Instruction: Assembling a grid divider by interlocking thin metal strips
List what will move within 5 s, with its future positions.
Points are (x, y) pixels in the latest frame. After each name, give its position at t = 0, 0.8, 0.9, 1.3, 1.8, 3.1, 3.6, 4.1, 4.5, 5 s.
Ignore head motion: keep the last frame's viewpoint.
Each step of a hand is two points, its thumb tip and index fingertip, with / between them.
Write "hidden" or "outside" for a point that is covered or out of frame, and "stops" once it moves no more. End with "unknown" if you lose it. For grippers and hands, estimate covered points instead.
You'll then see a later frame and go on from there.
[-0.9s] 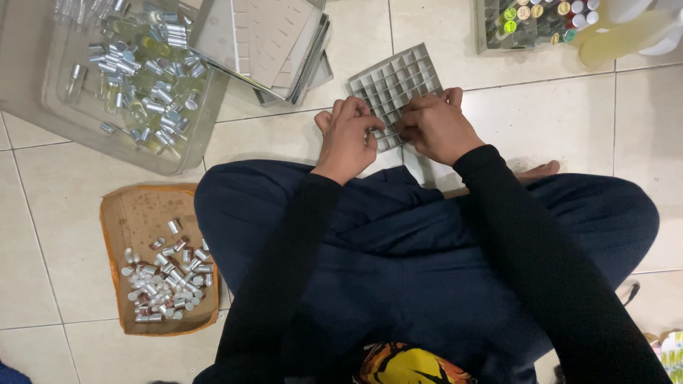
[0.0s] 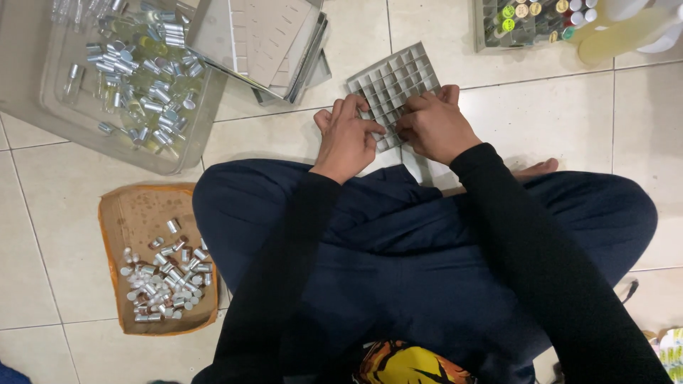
left hand: (369, 139)/(381, 138) (396, 134)/(401, 131) (403, 127)/(409, 125) (398, 125)/(408, 121) (406, 123)/(419, 118) (405, 126)/(417, 119) (408, 126)/(418, 119) (417, 124)/(417, 120) (413, 120)/(419, 114) (374, 139)/(378, 136)
right hand: (407, 132)/(407, 136) (454, 109)/(448, 113) (451, 112)/(446, 116) (448, 110)/(444, 116) (444, 114)/(443, 118) (447, 112)/(442, 116) (437, 123)/(450, 101) (439, 124)/(448, 110) (447, 114)/(443, 113) (442, 111)/(437, 113)

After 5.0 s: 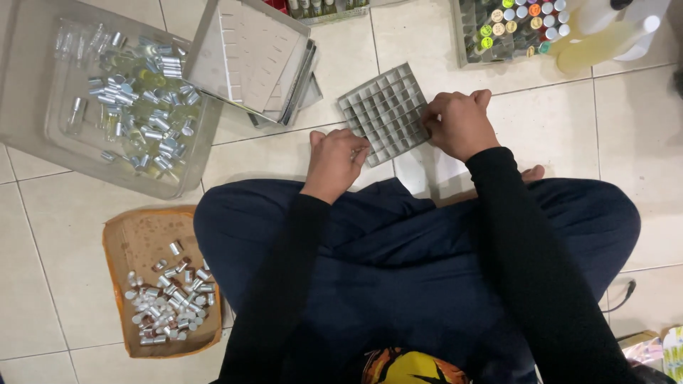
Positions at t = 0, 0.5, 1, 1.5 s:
left hand: (367, 153)/(371, 150) (367, 131)/(374, 121) (364, 135)/(369, 124) (359, 121)/(352, 104)
right hand: (431, 123)/(426, 125) (396, 121)/(392, 121) (404, 118)/(398, 111) (442, 134)/(434, 118)

